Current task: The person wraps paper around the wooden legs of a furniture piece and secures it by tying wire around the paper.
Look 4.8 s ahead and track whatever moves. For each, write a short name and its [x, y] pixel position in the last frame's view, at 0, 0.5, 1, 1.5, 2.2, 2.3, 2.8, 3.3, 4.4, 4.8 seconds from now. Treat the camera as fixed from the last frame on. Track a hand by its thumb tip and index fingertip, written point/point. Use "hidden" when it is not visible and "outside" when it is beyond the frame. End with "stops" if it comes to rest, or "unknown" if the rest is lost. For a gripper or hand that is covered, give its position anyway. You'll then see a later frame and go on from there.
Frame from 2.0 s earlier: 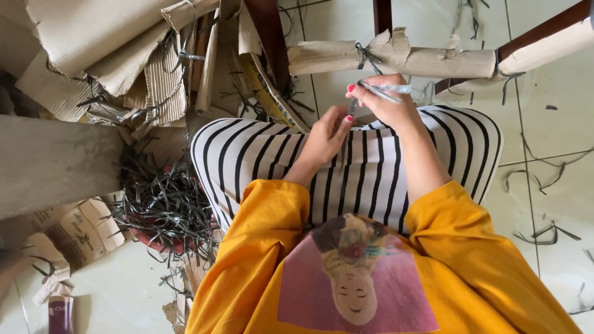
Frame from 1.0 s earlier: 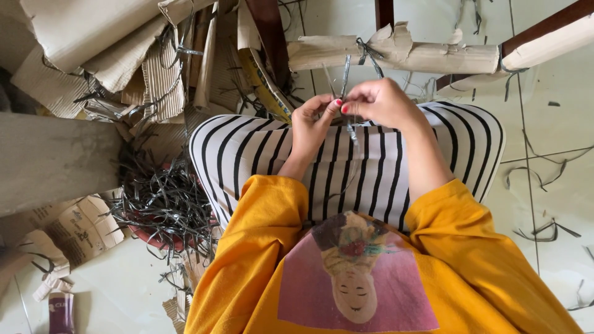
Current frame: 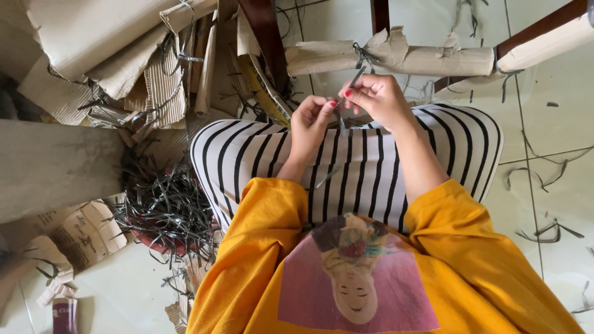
gray plastic tie strip: [340, 104] [311, 111] [351, 103] [358, 85] [323, 81] [322, 82] [312, 72] [311, 80] [314, 83] [307, 84]
left hand: [333, 102]/[331, 103] [292, 88]/[290, 92] [320, 127]/[318, 126] [324, 117]/[322, 120] [323, 84]/[329, 80] [322, 85]/[326, 81] [318, 92]/[320, 88] [321, 102]/[321, 99] [324, 102]/[325, 109] [313, 106]/[307, 105]
right hand: [343, 91]/[342, 96] [350, 138]/[350, 130] [389, 52]/[380, 75] [359, 64]/[344, 56] [329, 100]/[332, 90] [328, 90]/[333, 84] [305, 51]/[309, 48] [296, 46]/[300, 49] [294, 49]/[317, 63] [311, 78]/[297, 68]

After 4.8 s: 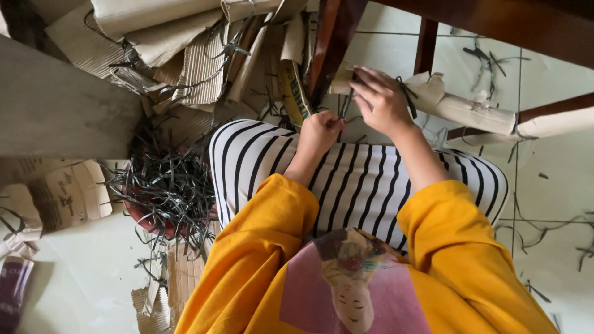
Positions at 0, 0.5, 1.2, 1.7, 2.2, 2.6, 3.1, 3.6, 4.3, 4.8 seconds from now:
gray plastic tie strip: [347, 100] [348, 99] [358, 86] [358, 84] [354, 91] [354, 83] [356, 89] [354, 90] [358, 75] [360, 75]
left hand: [345, 122]/[339, 120] [341, 134]/[340, 131] [354, 89]/[358, 85] [352, 89]/[353, 88] [354, 90]/[352, 88] [354, 95]/[349, 78] [348, 94]/[349, 87] [353, 92]/[349, 96] [354, 100]/[360, 102] [357, 85]/[356, 71]
right hand: [354, 95]/[346, 83] [348, 86]/[350, 83] [355, 89]/[358, 93] [358, 85]/[360, 88] [361, 83]/[357, 89] [358, 74]/[355, 76] [358, 90]/[360, 94] [361, 90]/[358, 86] [359, 64]/[352, 64] [364, 71]/[372, 52]

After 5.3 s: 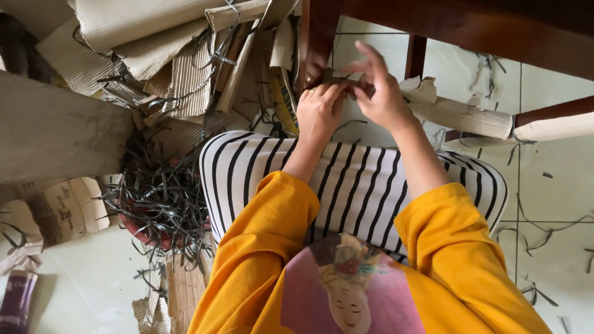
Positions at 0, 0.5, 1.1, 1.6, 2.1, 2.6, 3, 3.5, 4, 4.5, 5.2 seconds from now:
left hand: [340, 91]/[346, 83] [342, 87]/[341, 87] [342, 92]/[336, 84] [342, 97]/[323, 85] [342, 94]/[318, 94] [343, 95]/[331, 91] [348, 95]/[346, 91] [340, 105]/[340, 100] [346, 171]/[339, 171] [340, 166]/[339, 166] [382, 141]/[384, 151]
right hand: [351, 88]/[359, 46] [339, 90]/[343, 82] [339, 84]/[339, 85] [348, 82]/[343, 81] [343, 84]/[340, 81] [355, 92]/[348, 94] [350, 90]/[348, 91] [357, 66]/[354, 72] [353, 151]/[351, 146] [348, 141]/[346, 140] [391, 160]/[389, 151]

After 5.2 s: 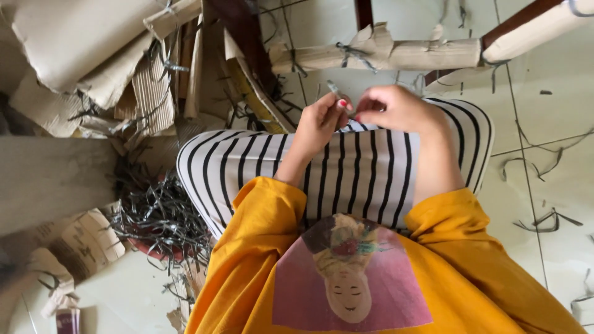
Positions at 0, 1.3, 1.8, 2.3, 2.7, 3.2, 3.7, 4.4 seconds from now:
gray plastic tie strip: [342, 99] [414, 67] [415, 75] [422, 64] [419, 70] [431, 68] [454, 53] [429, 77]
left hand: [344, 101]/[349, 111] [424, 86]/[416, 92] [425, 92]/[421, 94] [431, 86]/[430, 86] [428, 94]/[423, 98] [430, 92]/[423, 94] [436, 92]/[436, 89] [418, 94]/[422, 91]
right hand: [360, 119]/[357, 110] [470, 70]/[467, 64] [469, 69]/[474, 68] [460, 70]/[476, 71] [454, 71]/[463, 58] [444, 73]/[440, 77] [452, 51]/[453, 51] [443, 48]/[440, 39]

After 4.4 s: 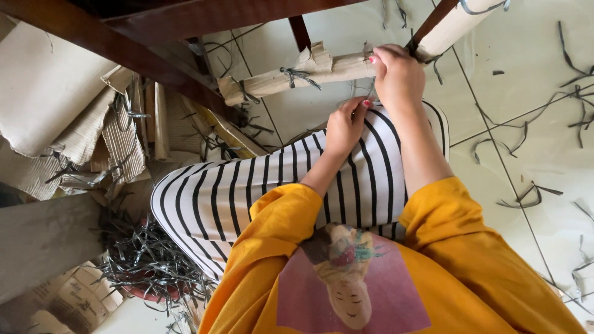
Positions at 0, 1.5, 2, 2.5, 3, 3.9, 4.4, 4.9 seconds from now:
gray plastic tie strip: [373, 85] [383, 77] [390, 75] [398, 77] [393, 74] [392, 61] [385, 72] [387, 74]
left hand: [366, 103]/[370, 99] [379, 108]/[378, 111] [383, 97]/[384, 91] [397, 73]/[399, 73] [390, 78]/[392, 77] [386, 60]/[383, 66] [376, 85]/[382, 73] [379, 78]/[379, 91]
right hand: [380, 58]/[375, 50] [399, 88]/[390, 72] [390, 90]/[383, 92] [399, 81]/[395, 81] [401, 67]/[397, 64] [391, 74]/[386, 75] [387, 81]/[380, 80] [405, 86]/[397, 82]

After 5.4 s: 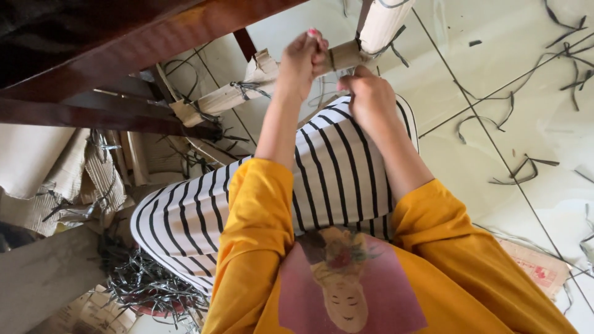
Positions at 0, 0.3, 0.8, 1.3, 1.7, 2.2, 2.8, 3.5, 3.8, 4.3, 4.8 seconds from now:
left hand: [314, 36]/[325, 42] [321, 18]/[334, 27] [336, 65]/[333, 50] [329, 67]/[333, 64] [337, 69]/[335, 71] [331, 63]/[327, 69] [322, 65]/[327, 61] [335, 72]/[332, 59] [325, 64]/[328, 65] [315, 64]/[308, 74] [315, 111]/[312, 92]
right hand: [358, 92]/[341, 91] [352, 92]/[347, 94] [349, 92]/[341, 93] [341, 87]/[334, 87] [338, 59]/[331, 55] [335, 69]/[335, 70] [344, 70]/[338, 73] [336, 67]/[332, 63] [339, 67]/[333, 61] [351, 80]/[346, 76] [342, 91]/[345, 84]

